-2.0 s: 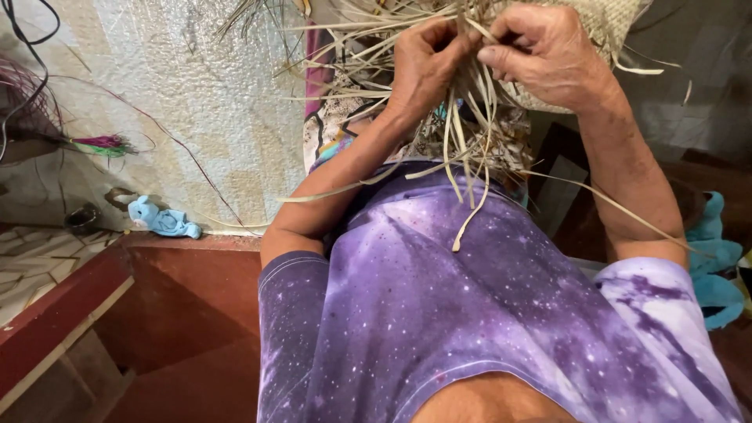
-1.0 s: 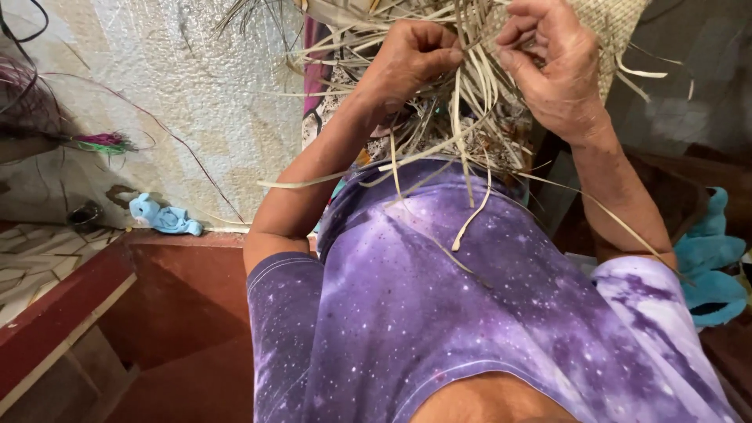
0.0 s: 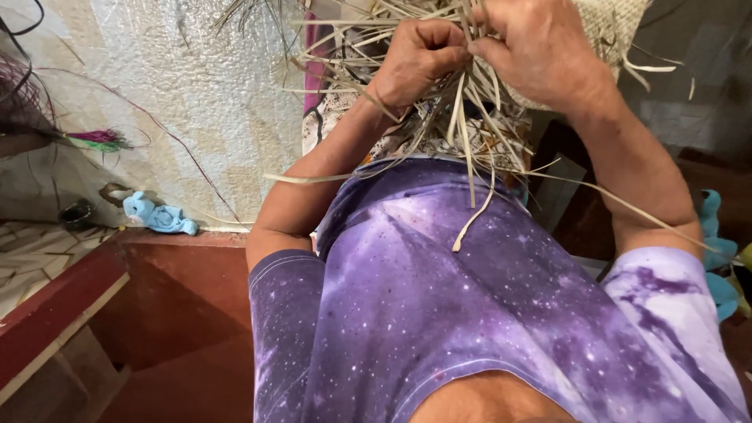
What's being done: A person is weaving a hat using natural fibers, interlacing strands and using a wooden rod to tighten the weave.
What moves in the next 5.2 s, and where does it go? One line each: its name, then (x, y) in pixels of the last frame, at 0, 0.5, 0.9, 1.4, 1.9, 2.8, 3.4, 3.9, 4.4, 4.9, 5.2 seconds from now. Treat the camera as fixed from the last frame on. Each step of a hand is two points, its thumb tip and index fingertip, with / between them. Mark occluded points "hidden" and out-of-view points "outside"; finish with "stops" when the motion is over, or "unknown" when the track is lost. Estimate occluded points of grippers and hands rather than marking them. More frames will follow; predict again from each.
partly woven straw hat with loose strands: (515, 53) (514, 56) (514, 56) (518, 55) (514, 55) (518, 52) (517, 56) (520, 56) (522, 54) (527, 44) (525, 43)
left hand: (473, 55)/(464, 63) (471, 55)/(458, 58) (468, 51)/(473, 58) (476, 52)/(475, 55) (473, 49)/(441, 65) (476, 45)/(468, 60) (477, 57)/(472, 65) (483, 48)/(477, 61) (482, 39)/(451, 60) (487, 48)/(474, 42) (477, 41)/(467, 26)
right hand: (473, 45)/(475, 33) (473, 35)/(479, 39) (467, 42)/(475, 49) (471, 19)/(507, 43) (474, 16)/(482, 20) (495, 60)/(479, 69) (500, 11)/(498, 26) (483, 34)/(483, 29) (497, 73)/(465, 68) (489, 97)/(468, 107) (498, 55)/(480, 25)

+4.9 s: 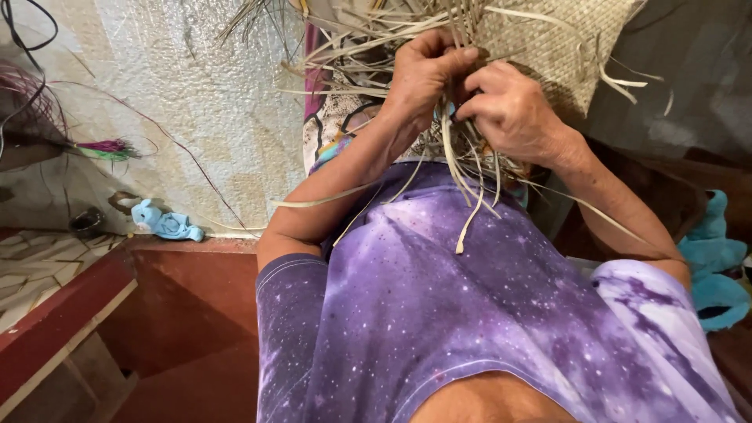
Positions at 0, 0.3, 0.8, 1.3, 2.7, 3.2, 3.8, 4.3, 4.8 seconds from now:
partly woven straw hat with loose strands: (517, 49) (515, 49) (510, 51) (507, 61) stops
left hand: (479, 54)/(466, 49) (468, 48)/(458, 34) (468, 44)/(458, 53) (471, 46)/(450, 69) (459, 64)/(455, 66) (467, 59)/(468, 70) (465, 52)/(461, 61) (459, 55)/(455, 72) (469, 59)/(450, 77)
right hand: (481, 102)/(461, 112) (488, 61)/(469, 33) (470, 57)/(485, 60) (495, 40)/(495, 33) (458, 49)/(460, 52) (458, 38)/(466, 39) (463, 22)/(460, 45) (475, 26)/(468, 25) (465, 10)/(493, 27)

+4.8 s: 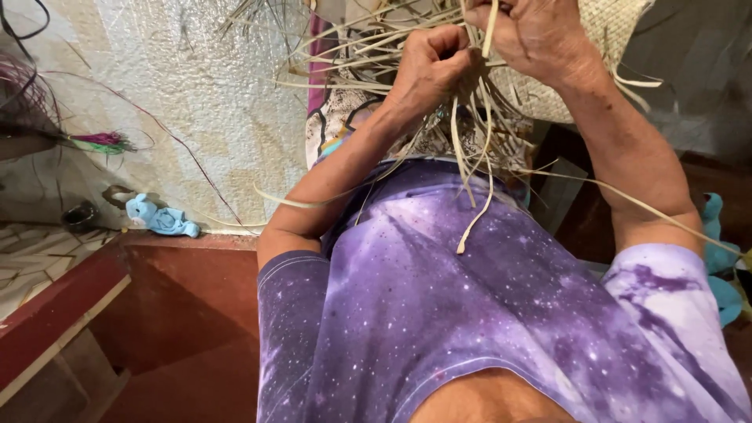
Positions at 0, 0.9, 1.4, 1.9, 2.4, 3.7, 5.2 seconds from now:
partly woven straw hat with loose strands: (517, 59) (518, 58) (523, 61) (520, 59) (529, 42) (525, 46) (515, 44)
left hand: (478, 53)/(459, 72) (481, 49)/(465, 62) (473, 49)/(492, 42) (479, 45)/(463, 62) (488, 32)/(491, 35) (480, 45)/(476, 28) (476, 45)/(455, 45)
right hand: (474, 4)/(503, 21) outside/(537, 21) (497, 7)/(485, 25) (493, 48)/(489, 61) (484, 79)/(476, 88) outside/(531, 5) unknown

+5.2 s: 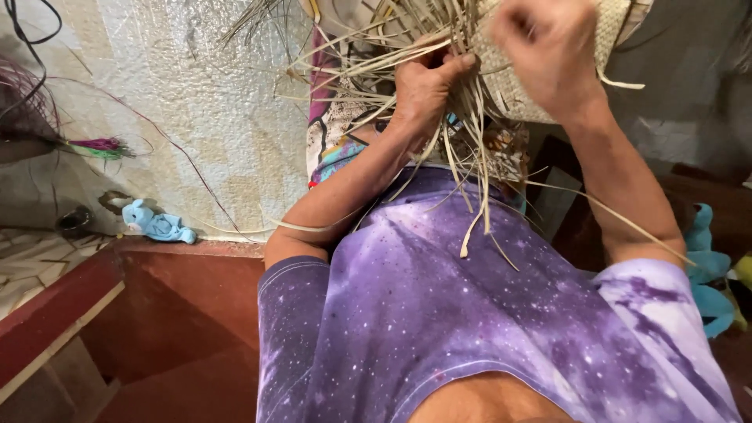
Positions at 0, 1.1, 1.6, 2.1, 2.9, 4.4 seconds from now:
left hand: (473, 59)/(453, 59) (459, 52)/(458, 59) (461, 29)/(443, 68) (453, 66)/(458, 67) (458, 74)/(451, 80) (462, 62)/(464, 55)

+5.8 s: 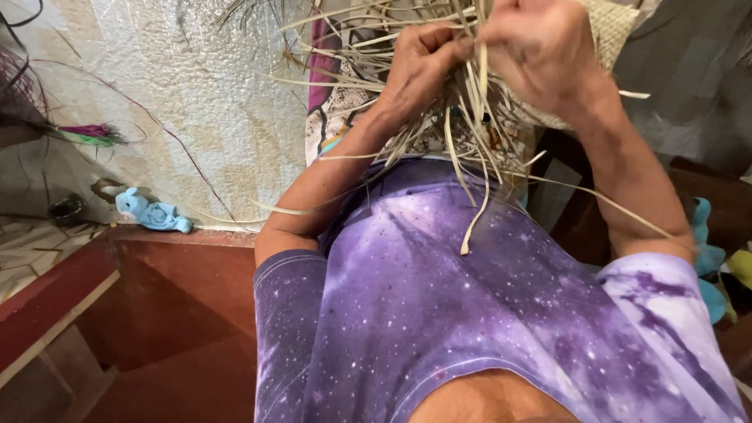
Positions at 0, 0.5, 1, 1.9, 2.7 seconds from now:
left hand: (470, 44)/(458, 63) (483, 43)/(482, 45) (480, 54)/(471, 64) (477, 46)/(448, 65) (478, 48)/(475, 31)
right hand: (481, 41)/(482, 44) (487, 44)/(491, 52) (491, 32)/(490, 37) (500, 49)/(494, 60) (491, 91)/(478, 96)

